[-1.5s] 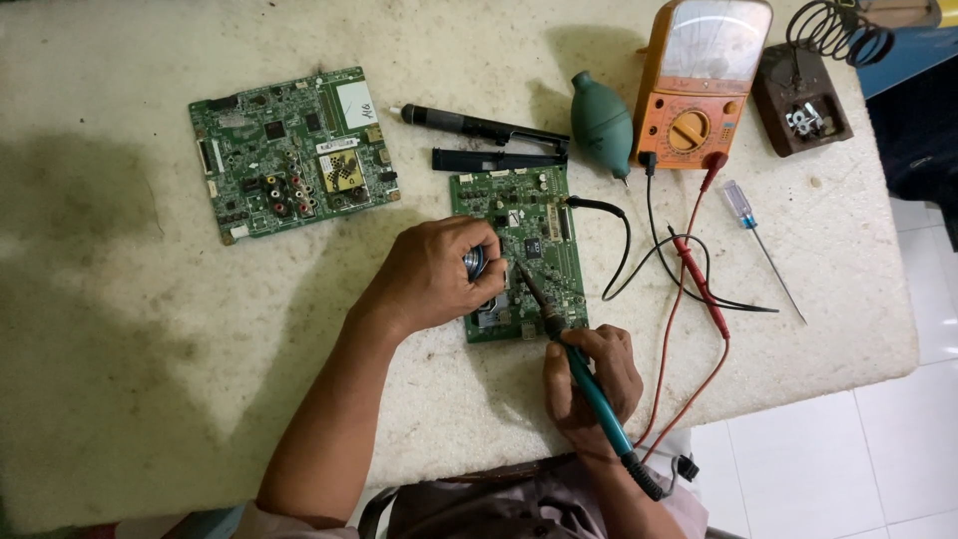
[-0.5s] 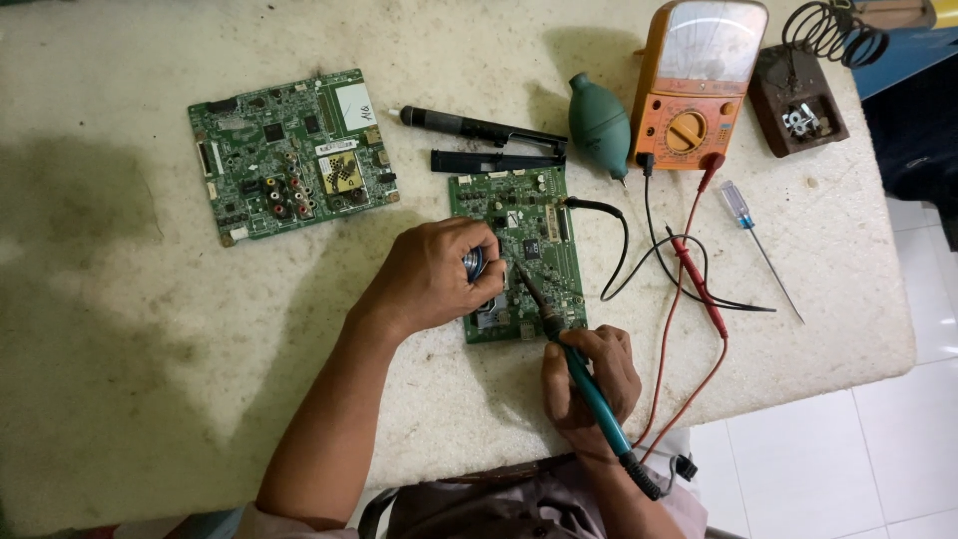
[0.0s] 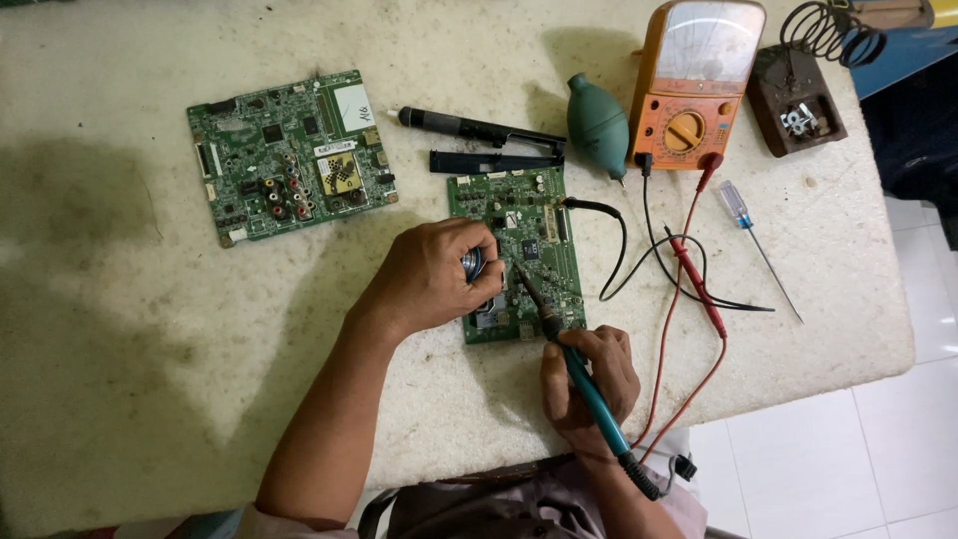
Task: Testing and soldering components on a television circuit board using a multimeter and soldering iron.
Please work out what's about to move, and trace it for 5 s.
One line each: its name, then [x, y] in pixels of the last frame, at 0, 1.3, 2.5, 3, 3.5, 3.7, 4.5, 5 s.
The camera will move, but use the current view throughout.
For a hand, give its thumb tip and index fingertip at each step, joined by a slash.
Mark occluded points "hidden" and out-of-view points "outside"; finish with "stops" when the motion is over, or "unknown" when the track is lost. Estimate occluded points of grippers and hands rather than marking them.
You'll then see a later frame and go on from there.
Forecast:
teal soldering iron: [584, 380] [585, 326] [568, 317] stops
blue spool of solder wire: [473, 265] [451, 218] [459, 222] stops
left hand: [496, 268]/[488, 266] [481, 204]/[471, 210] [486, 208]/[478, 217] stops
right hand: [553, 347]/[560, 344] [566, 299]/[573, 283] [547, 289]/[555, 271] stops

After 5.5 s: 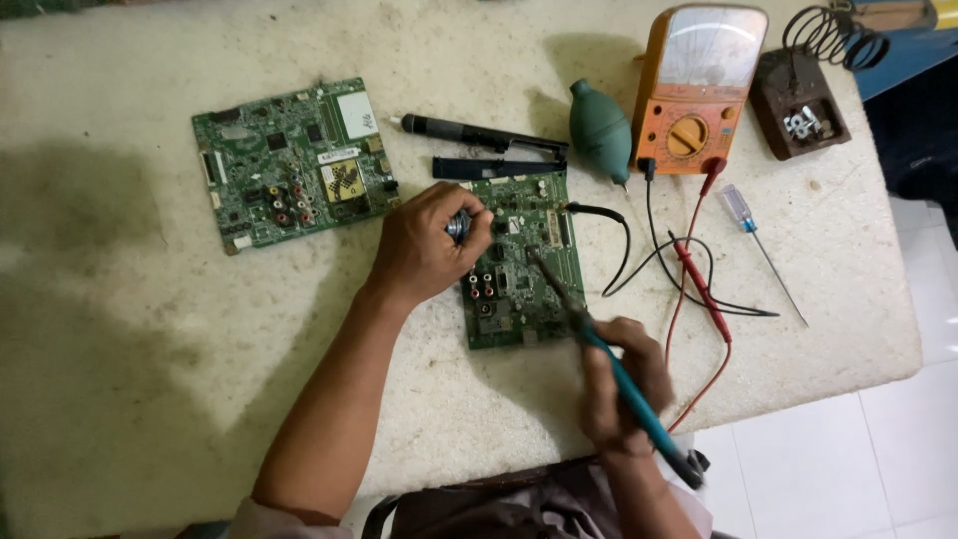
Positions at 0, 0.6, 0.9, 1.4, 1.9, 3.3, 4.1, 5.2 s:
teal soldering iron: [615, 370] [679, 402] [679, 405] [614, 416] stops
blue spool of solder wire: [457, 226] [456, 231] [456, 231] [483, 289] stops
left hand: [483, 217]/[478, 221] [486, 219]/[479, 223] [484, 219]/[476, 225] [513, 299]/[501, 303] stops
right hand: [595, 342]/[597, 337] [676, 401]/[682, 385] [677, 401]/[681, 385] [601, 401]/[602, 393] [599, 392]/[601, 382] [596, 388]/[597, 381] [600, 392]/[601, 382] [601, 394]/[602, 381]

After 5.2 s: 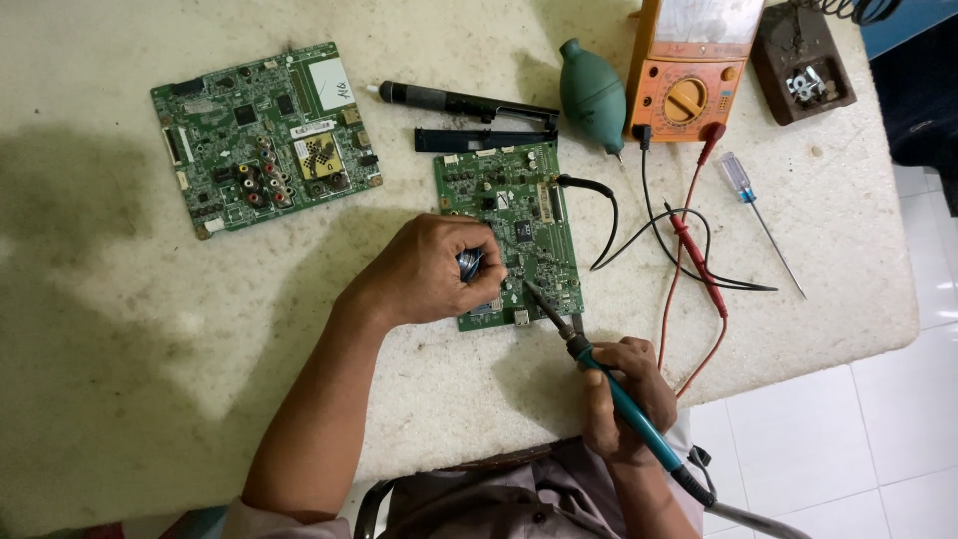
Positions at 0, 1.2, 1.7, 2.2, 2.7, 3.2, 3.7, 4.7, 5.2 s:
teal soldering iron: [611, 389] [688, 316] [674, 265] [664, 257] [658, 252] [672, 270] [655, 399] [626, 276] [626, 287]
blue spool of solder wire: [469, 265] [465, 260] [468, 260] [471, 261] [470, 262] [466, 261] [472, 266] [411, 188] [390, 172]
left hand: [501, 272]/[493, 278] [500, 264]/[486, 272] [495, 260]/[481, 272] [498, 267]/[481, 275] [497, 266]/[482, 277] [497, 266]/[483, 278] [506, 273]/[495, 282] [453, 184]/[435, 181] [450, 174]/[407, 169]
right hand: [594, 373]/[595, 360] [647, 300]/[649, 299] [615, 268]/[603, 261] [607, 261]/[595, 260] [608, 258]/[588, 254] [606, 270]/[600, 258] [657, 401]/[653, 382] [582, 274]/[589, 264] [590, 297]/[600, 278]

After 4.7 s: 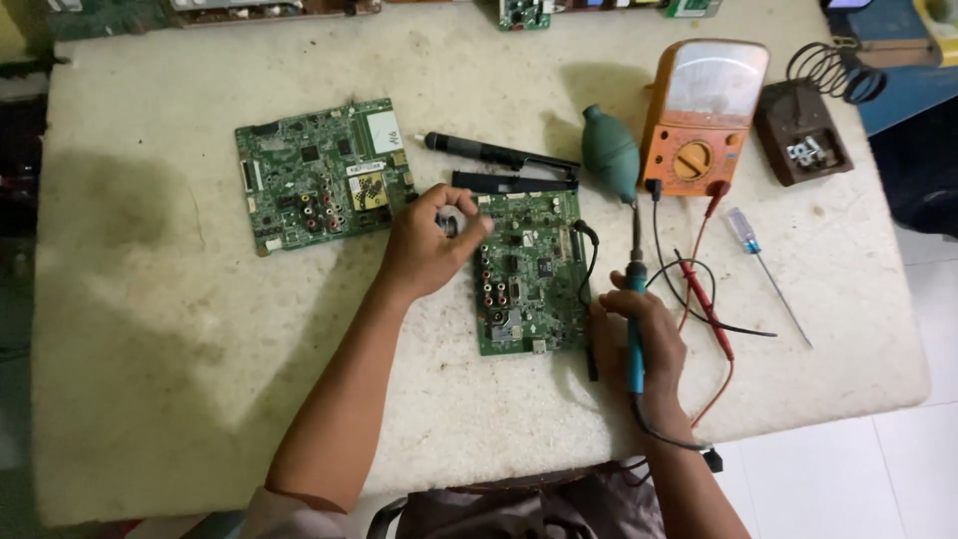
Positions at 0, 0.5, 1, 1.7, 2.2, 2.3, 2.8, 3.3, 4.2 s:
teal soldering iron: [636, 311] [636, 322] [642, 314] [647, 306] [706, 294] [757, 307] [751, 332] [766, 299] [604, 288]
blue spool of solder wire: [446, 223] [432, 208] [422, 204] [441, 188] hidden hidden hidden hidden [399, 189]
green circuit board with metal side bracket: [530, 271] [537, 271] [537, 252] [550, 238] [551, 239] [557, 244] [542, 237] [537, 232] [520, 224]
black multimeter test lead: [588, 234] [588, 234] [588, 234] [588, 234] [649, 225] [670, 229] [712, 227] [691, 242] [657, 252]
left hand: [484, 222]/[468, 218] [482, 213]/[446, 207] [473, 193]/[433, 199] [494, 177]/[450, 183] [492, 173]/[450, 180] [501, 174]/[460, 179] [474, 181]/[439, 190] [471, 168]/[429, 181] [452, 169]/[410, 184]
right hand: [596, 308]/[602, 298] [602, 330]/[612, 312] [596, 310]/[611, 300] [605, 300]/[619, 294] [648, 265]/[670, 281] [681, 263]/[711, 277] [697, 279]/[711, 316] [736, 265]/[720, 263] [564, 287]/[576, 264]

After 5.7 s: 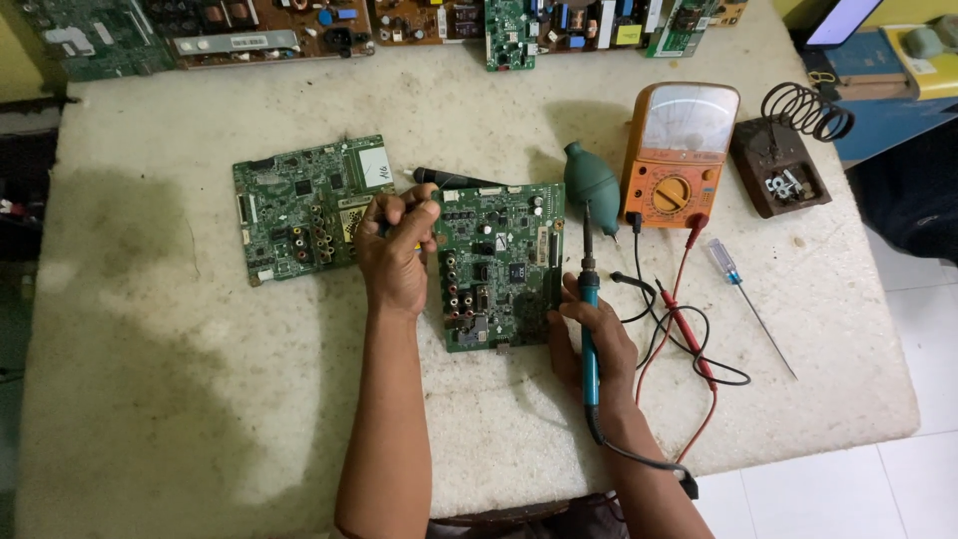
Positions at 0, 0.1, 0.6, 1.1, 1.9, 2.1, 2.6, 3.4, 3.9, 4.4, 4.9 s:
teal soldering iron: [588, 323] [589, 322] [590, 323] [589, 323] [590, 323] [590, 324] [589, 324] [590, 323] [588, 324] outside [872, 168]
right hand: [553, 318]/[562, 310] [554, 317]/[563, 311] [554, 317]/[563, 311] [554, 317]/[563, 313] [554, 316]/[564, 312] [554, 316]/[564, 312] [556, 315]/[566, 311] [556, 316]/[564, 311] [553, 317]/[563, 313] [943, 275]/[941, 274] [859, 147]/[857, 152]

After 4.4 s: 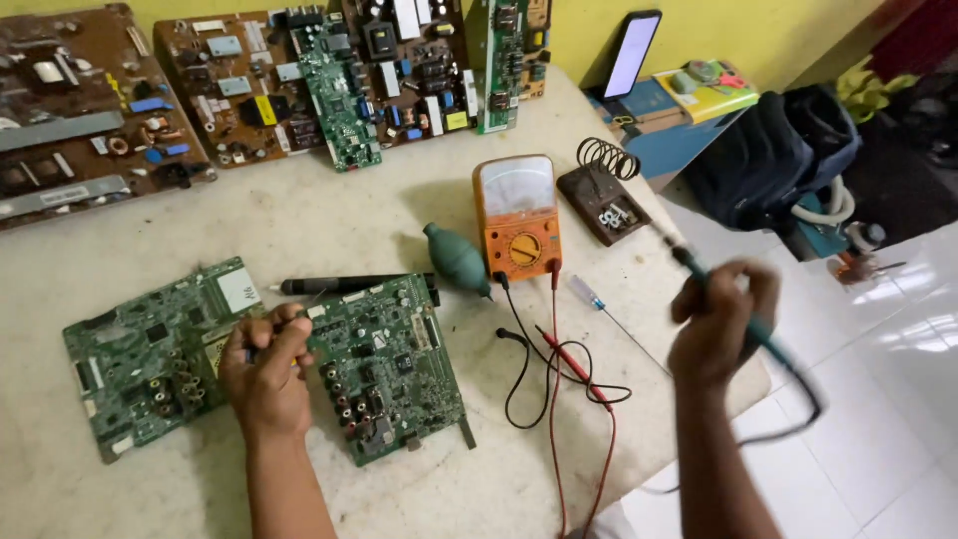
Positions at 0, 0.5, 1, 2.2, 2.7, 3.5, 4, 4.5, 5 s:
teal soldering iron: [733, 307] [657, 204] [638, 210] stops
blue spool of solder wire: hidden hidden hidden [304, 376] [333, 391] stops
green circuit board with metal side bracket: [385, 368] [385, 365] [383, 365] [383, 311] [406, 283] [377, 287] [369, 292] stops
left hand: [298, 326]/[266, 348] [299, 319]/[268, 347] [305, 319]/[280, 335] [336, 376]/[341, 359] [331, 333]/[340, 326] [291, 319]/[315, 303] [281, 321]/[308, 315] [283, 322]/[307, 314] [281, 323]/[301, 308]
right hand: [721, 281]/[721, 280] [649, 185]/[650, 188] [649, 318]/[647, 315] [431, 327]/[384, 321] [435, 322]/[428, 323] [405, 310]/[418, 328] [415, 335]/[427, 336] stops

